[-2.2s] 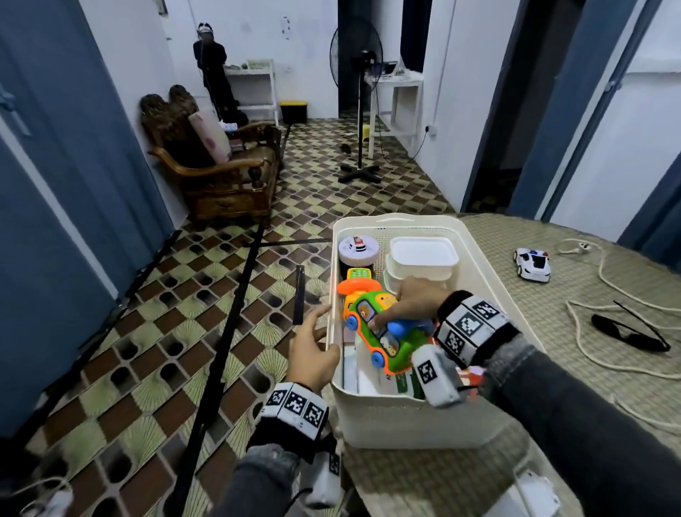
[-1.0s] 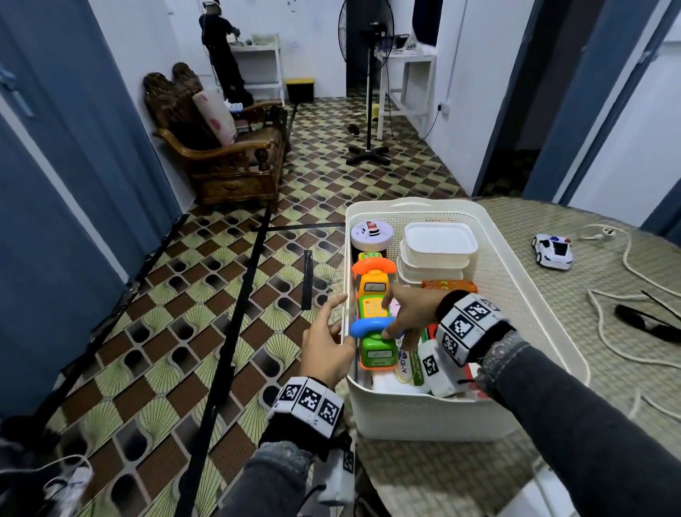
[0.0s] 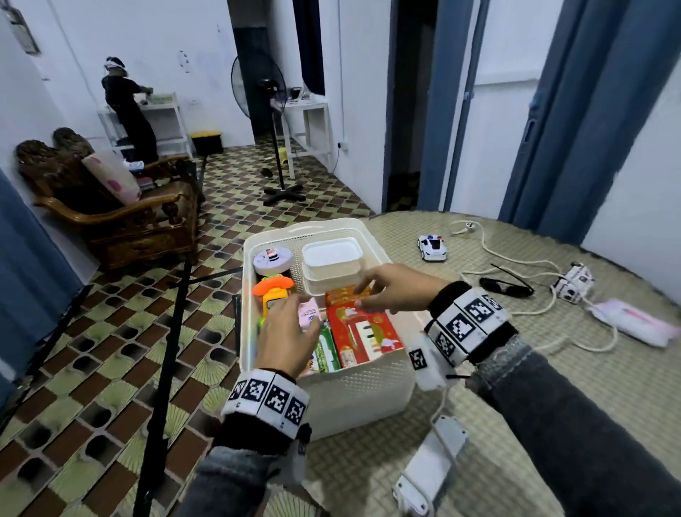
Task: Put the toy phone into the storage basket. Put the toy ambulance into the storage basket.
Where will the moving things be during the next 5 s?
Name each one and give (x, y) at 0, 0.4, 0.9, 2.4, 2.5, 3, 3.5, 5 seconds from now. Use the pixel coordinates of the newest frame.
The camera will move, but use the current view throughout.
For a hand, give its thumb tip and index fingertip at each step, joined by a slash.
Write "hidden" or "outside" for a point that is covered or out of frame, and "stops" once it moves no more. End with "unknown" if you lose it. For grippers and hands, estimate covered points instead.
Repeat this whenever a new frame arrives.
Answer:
white and red toy ambulance: (574, 282) (574, 282) (574, 282) (574, 282) (576, 282) (573, 281) (631, 253) (532, 439)
left hand: (321, 315)/(316, 298) (529, 354)/(527, 333) (679, 429)/(666, 404) (608, 371)/(569, 330) (608, 370)/(569, 330) (609, 368)/(565, 334) (614, 370)/(565, 335) (486, 515)/(452, 463)
right hand: (359, 302)/(358, 294) (579, 368)/(562, 359) outside (598, 283)/(604, 282) (588, 280)/(598, 282) (574, 283)/(590, 273) (626, 268)/(650, 241) (558, 470)/(559, 405)

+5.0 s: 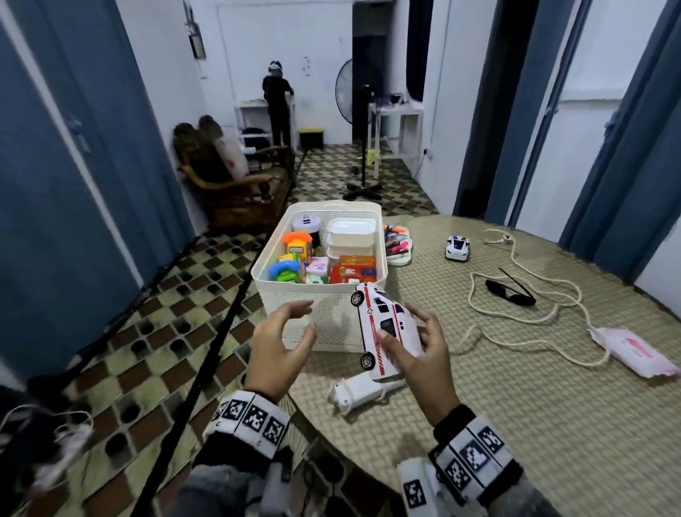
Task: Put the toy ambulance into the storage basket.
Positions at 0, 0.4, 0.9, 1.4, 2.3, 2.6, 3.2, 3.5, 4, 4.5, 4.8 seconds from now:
white and red toy ambulance: (385, 329) (306, 266) (313, 224) (330, 209) (345, 220) (348, 228) (346, 241) (337, 244) (325, 250) (317, 247) (314, 246)
left hand: (310, 321)/(310, 304) (235, 253)/(237, 241) (242, 238)/(248, 226) (279, 225)/(283, 219) (320, 193)/(328, 188) (339, 200)/(350, 196) (371, 227)/(387, 224) (380, 230)/(385, 229) stops
right hand: (376, 333)/(399, 306) (296, 264)/(320, 245) (300, 219)/(324, 206) (322, 203)/(342, 193) (343, 221)/(359, 210) (344, 232)/(361, 218) (336, 241)/(360, 233) (326, 245)/(350, 237) (315, 247)/(336, 244) (309, 243)/(327, 245) (311, 242)/(326, 243)

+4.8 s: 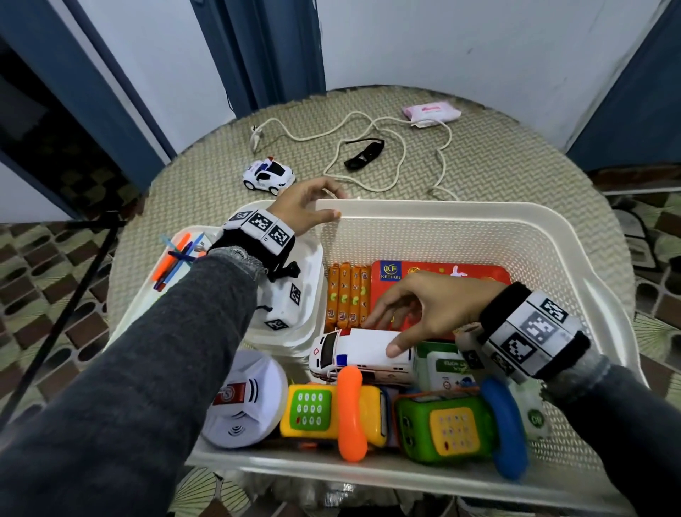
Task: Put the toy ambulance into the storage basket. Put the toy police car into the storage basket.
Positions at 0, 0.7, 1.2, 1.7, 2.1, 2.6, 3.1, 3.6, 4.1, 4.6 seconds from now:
left hand: (338, 217)/(341, 200) (331, 225)/(336, 198) (330, 231)/(337, 207) (266, 236)/(277, 209) (55, 301)/(60, 274) outside outside (73, 228)/(83, 217) (132, 217)/(148, 208) (167, 214)/(195, 191)
right hand: (385, 352)/(363, 325) (387, 296)/(376, 284) (424, 252)/(411, 248) (378, 199)/(360, 181) (132, 245)/(117, 225) outside (69, 301)/(62, 296) (129, 242)/(117, 236) (143, 230)/(137, 225) (200, 205)/(193, 196)

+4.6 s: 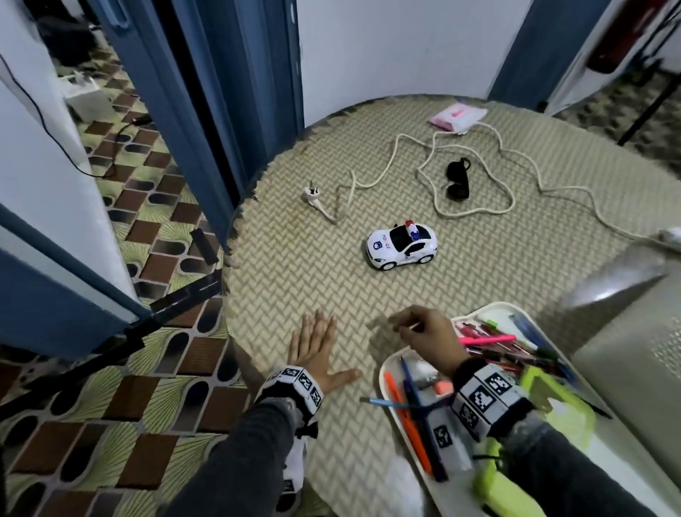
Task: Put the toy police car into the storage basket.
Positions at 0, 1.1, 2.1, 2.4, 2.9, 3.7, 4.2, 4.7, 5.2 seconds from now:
white toy police car: (401, 245) (394, 265) (603, 382) outside outside outside outside outside outside
left hand: (370, 369)/(334, 312) (366, 372)/(335, 312) (475, 373)/(467, 341) outside/(622, 468) outside outside outside outside outside
right hand: (400, 328)/(391, 322) (388, 285)/(396, 247) (569, 406)/(618, 358) outside outside outside outside outside outside

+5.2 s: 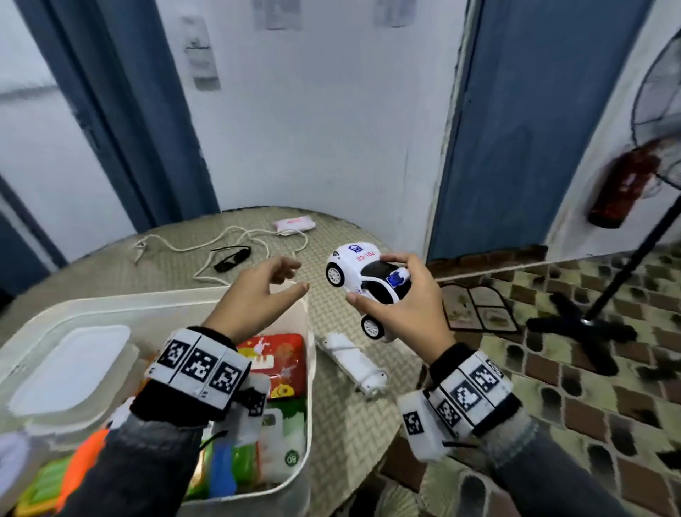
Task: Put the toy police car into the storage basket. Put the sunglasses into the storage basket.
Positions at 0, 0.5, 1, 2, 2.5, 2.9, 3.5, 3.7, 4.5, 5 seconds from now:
white toy police car: (369, 280) (292, 251) (153, 299) (234, 391) (240, 415) (236, 414) stops
left hand: (305, 281)/(302, 262) (224, 294)/(209, 276) (95, 398)/(60, 393) (154, 482)/outside (149, 469)/(51, 512) (156, 476)/outside (145, 498)/outside (160, 487)/outside (348, 258)/(332, 250) (353, 255)/(339, 250)
right hand: (348, 295)/(379, 259) (290, 269)/(302, 228) (159, 317)/(145, 263) (238, 399)/(208, 364) (240, 417)/(195, 394) (257, 408)/(205, 400) (224, 362)/(199, 362) (236, 330)/(219, 328) (361, 252)/(357, 253) (368, 245)/(364, 247)

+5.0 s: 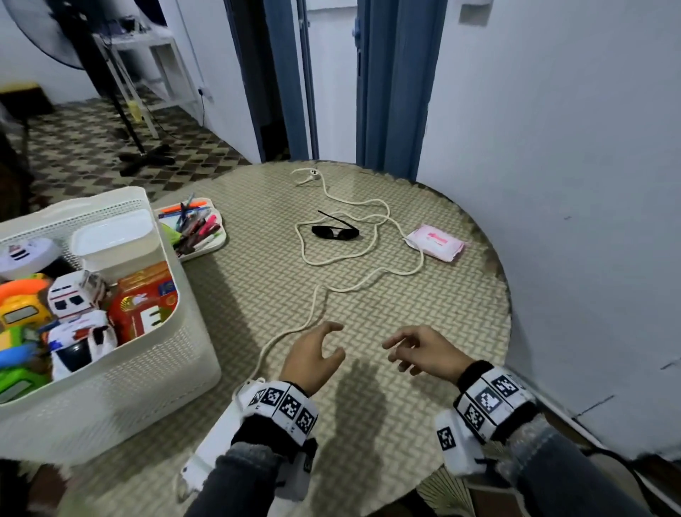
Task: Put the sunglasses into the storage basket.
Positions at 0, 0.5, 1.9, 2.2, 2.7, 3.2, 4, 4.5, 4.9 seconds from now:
black sunglasses: (335, 231) (335, 231) (338, 230) (337, 232) (357, 235) (372, 264) (262, 365) (96, 338) (18, 274)
left hand: (345, 341)/(344, 320) (328, 309)/(328, 283) (342, 312)/(313, 286) (342, 313)/(314, 286) (340, 313)/(312, 285) (315, 294)/(308, 276) (164, 413)/(161, 380) outside outside
right hand: (393, 352)/(383, 348) (386, 316)/(376, 318) (346, 242)/(344, 233) (346, 240)/(343, 230) (364, 247)/(364, 238) (378, 284)/(380, 269) (283, 389)/(292, 351) (114, 350)/(134, 307) (27, 272)/(62, 237)

